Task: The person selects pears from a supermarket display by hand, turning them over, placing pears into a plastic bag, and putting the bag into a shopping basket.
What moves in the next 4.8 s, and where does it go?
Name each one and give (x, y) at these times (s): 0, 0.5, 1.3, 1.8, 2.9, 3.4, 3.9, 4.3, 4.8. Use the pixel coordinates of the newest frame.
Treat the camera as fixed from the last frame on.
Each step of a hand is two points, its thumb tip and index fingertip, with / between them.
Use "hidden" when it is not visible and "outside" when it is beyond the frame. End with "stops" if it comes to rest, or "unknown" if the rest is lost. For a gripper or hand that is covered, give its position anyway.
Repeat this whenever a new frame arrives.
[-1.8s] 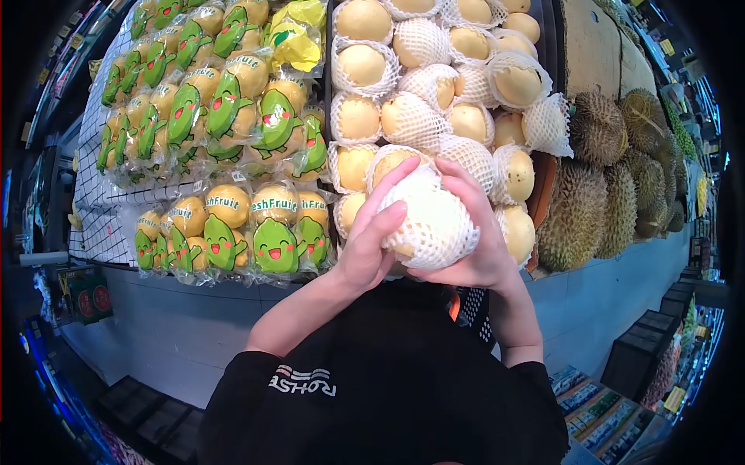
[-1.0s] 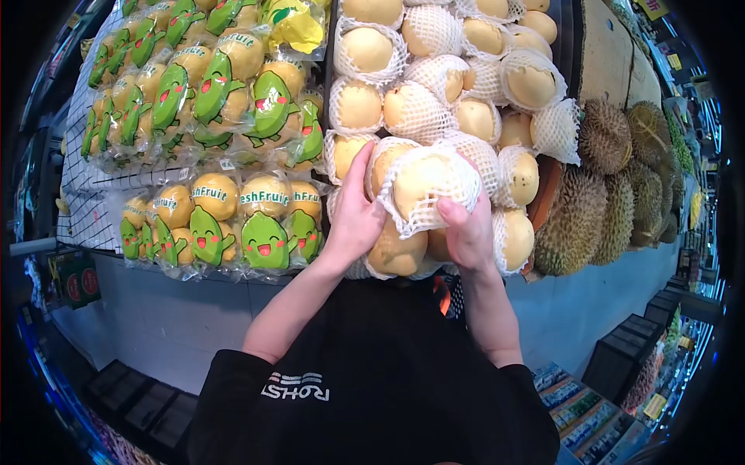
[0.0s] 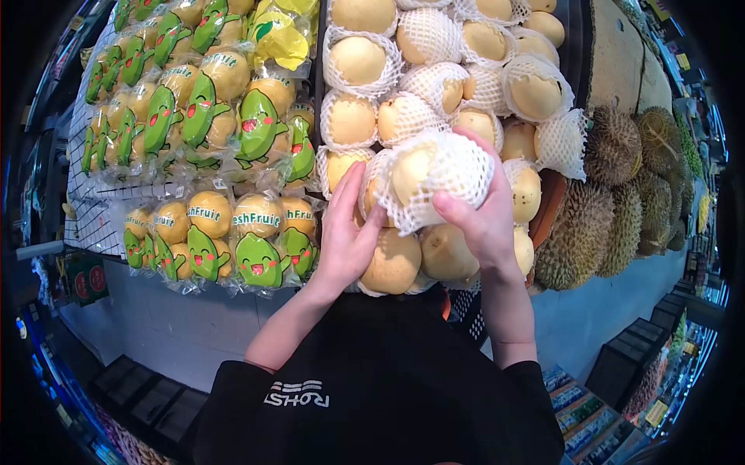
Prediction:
pear in white foam net: (435, 177) (372, 123) stops
yellow pear in open foam net: (536, 90) (536, 90) (536, 90) (536, 90) (475, 155) (409, 252) (426, 284) (463, 280) (481, 255)
left hand: (380, 206)/(361, 167) (358, 145)/(329, 118) (369, 143)/(356, 116) (358, 162)/(328, 122) (465, 239)/(414, 130) (370, 235)/(389, 169) (441, 311)/(408, 186) (455, 343)/(439, 189) (457, 293)/(467, 178)
right hand: (436, 197)/(451, 131) (375, 162)/(387, 83) (387, 170)/(385, 90) (409, 175)/(425, 110) (444, 194)/(513, 116) (418, 316)/(468, 237) (410, 313)/(459, 252) (436, 312)/(495, 236) (471, 304)/(506, 202)

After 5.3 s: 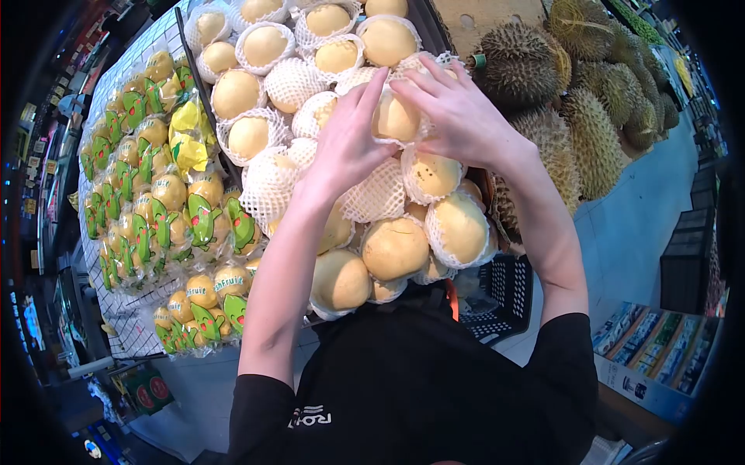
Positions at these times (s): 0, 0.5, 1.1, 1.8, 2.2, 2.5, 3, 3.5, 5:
pear covered in white foam net: (440, 72) (433, 102) (423, 60) (383, 49) (375, 65) (374, 61) (377, 60) (377, 60) hidden
black shopping basket with orange handle: (491, 298) (491, 298) (491, 298) (491, 298) (491, 298) (491, 298) (491, 298) (491, 298) (468, 338)
left hand: (391, 143)/(384, 69) (393, 148)/(396, 79) (390, 145)/(384, 74) (409, 138)/(376, 81) (407, 130)/(356, 91) (395, 105)/(341, 75) (388, 218)/(373, 167) (390, 354)/(401, 321) (353, 395)/(354, 378)
right hand: (424, 139)/(396, 77) (447, 112)/(411, 65) (435, 75)/(412, 25) (393, 73)/(375, 23) (382, 75)/(361, 41) (378, 74)/(365, 29) (387, 127)/(375, 83) (461, 260)/(462, 244) (425, 344)/(428, 344)

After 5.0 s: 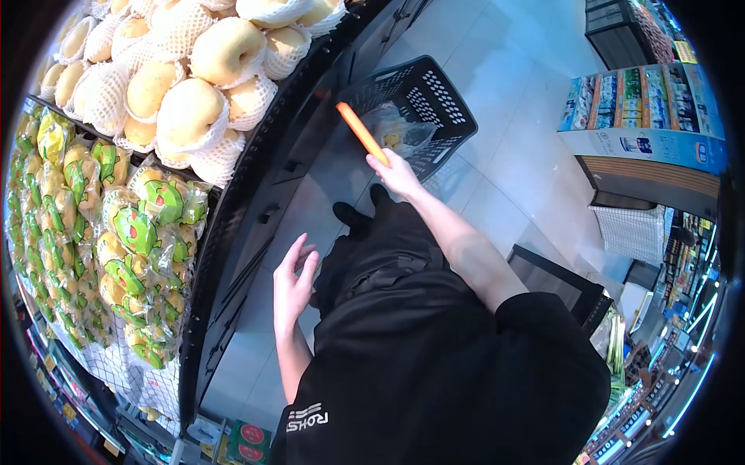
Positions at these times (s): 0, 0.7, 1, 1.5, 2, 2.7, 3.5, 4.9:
black shopping basket with orange handle: (407, 122) (399, 126) (411, 121) (392, 135) (381, 130) stops
clear plastic bag of pears: (398, 131) (398, 131) (398, 131) (398, 131) (384, 141) (385, 150) (384, 150) (387, 141)
left hand: (316, 255)/(306, 235) (349, 185)/(325, 179) (345, 181)/(318, 182) (355, 177)/(338, 171) (382, 156)/(374, 168) (390, 165)/(391, 170) (381, 170)/(381, 177) (369, 143)/(365, 146)
right hand: (367, 157)/(375, 161) (365, 226)/(357, 195) (422, 197)/(413, 194) (439, 164)/(438, 165) (395, 151)/(395, 150) (376, 172)/(373, 163) (381, 167)/(379, 155) (388, 159)/(386, 147)

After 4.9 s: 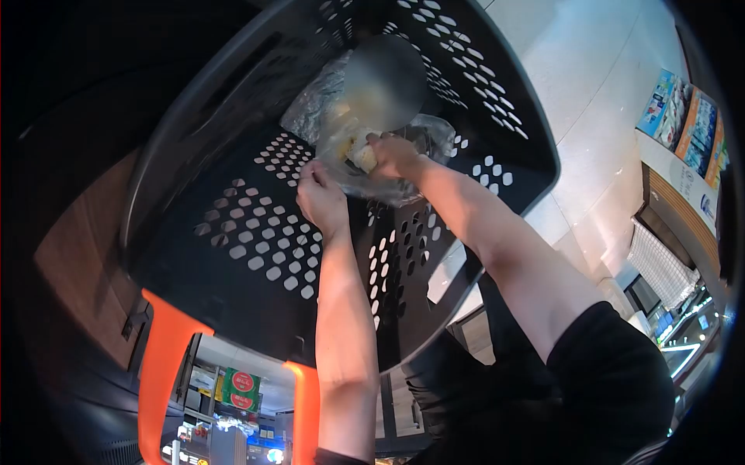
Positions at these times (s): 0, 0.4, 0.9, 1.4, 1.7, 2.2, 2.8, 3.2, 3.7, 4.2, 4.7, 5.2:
clear plastic bag of pears: (372, 139) (360, 146) (364, 148) (360, 149) (359, 148) (358, 144) (346, 139) stops
left hand: (320, 161)/(314, 163) (308, 178)/(318, 180) (302, 166)/(317, 174) (309, 158)/(323, 165) (313, 158)/(326, 166) (313, 177)/(325, 181) (346, 267)/(345, 239) unknown
right hand: (373, 178)/(373, 142) (344, 176)/(350, 162) (366, 149)/(373, 134) (359, 146)/(364, 129) (358, 145)/(363, 128) (363, 144)/(370, 125) (392, 288)/(372, 250) unknown

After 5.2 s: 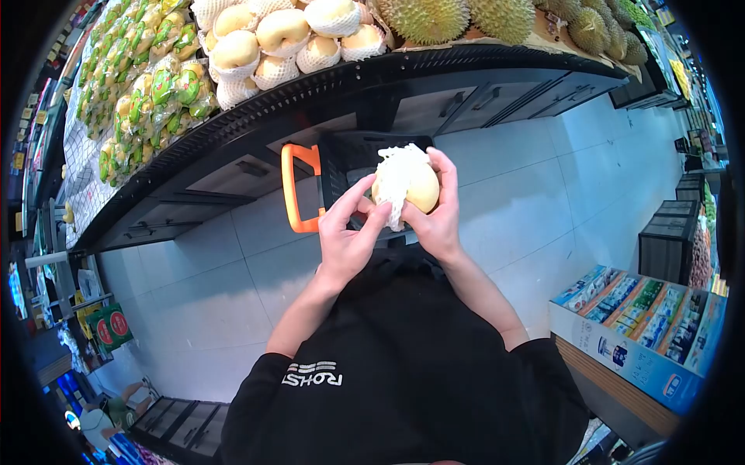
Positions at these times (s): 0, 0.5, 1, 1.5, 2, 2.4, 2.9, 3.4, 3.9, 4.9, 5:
round pale yellow pear: (407, 186) (411, 191) (388, 206) (397, 219) (413, 227) (420, 232) (401, 247) (329, 283) (202, 303) (203, 215) (217, 204)
white foam net sleeve: (398, 178) (414, 192) (396, 203) (403, 218) (419, 231) (423, 234) (406, 244) (344, 279) (206, 316) (202, 222) (210, 204)
left hand: (386, 208)/(375, 180) (383, 217)/(367, 180) (403, 226)/(366, 173) (405, 237)/(373, 187) (412, 238)/(393, 200) (421, 235)/(398, 210) (420, 256)/(376, 225) (345, 304)/(298, 245) (203, 339)/(172, 277) (203, 240)/(203, 189) (216, 232)/(215, 176)
right hand: (396, 203)/(424, 156) (415, 196)/(424, 152) (420, 186)/(397, 169) (413, 230)/(405, 183) (446, 234)/(426, 202) (442, 228)/(429, 201) (421, 246)/(411, 222) (350, 313)/(315, 244) (209, 331)/(197, 275) (200, 242)/(210, 180) (212, 231)/(222, 165)

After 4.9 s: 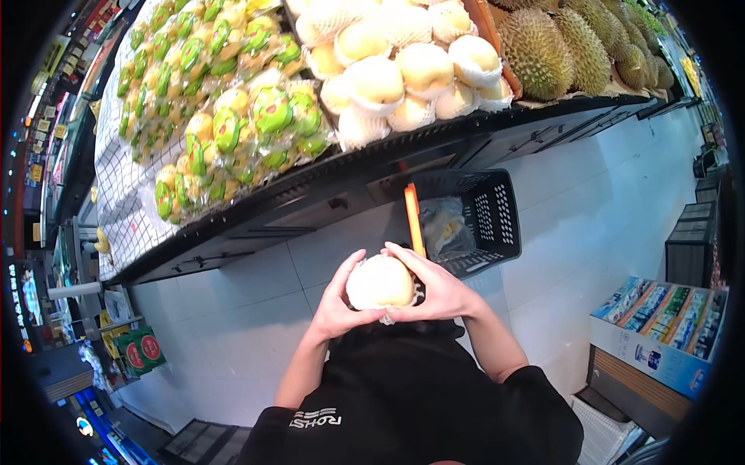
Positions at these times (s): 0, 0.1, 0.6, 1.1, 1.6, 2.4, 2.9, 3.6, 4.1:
round pale yellow pear: (381, 285) (401, 271) (423, 248) (339, 210) (351, 29) outside outside outside outside
white foam net sleeve: (381, 293) (392, 271) (416, 248) (334, 207) (332, 26) outside stops
left hand: (383, 312)/(360, 250) (398, 302)/(377, 235) (412, 274)/(401, 220) (330, 238)/(330, 187) (311, 85)/(309, 47) (344, 11)/outside (335, 20)/outside (331, 21)/outside (339, 97)/(350, 61)
right hand: (393, 318)/(389, 245) (408, 305)/(405, 228) (415, 278)/(424, 225) (335, 237)/(357, 181) (369, 60)/(362, 6) (386, 1)/outside (376, 5)/outside (378, 6)/outside (396, 43)/(406, 19)

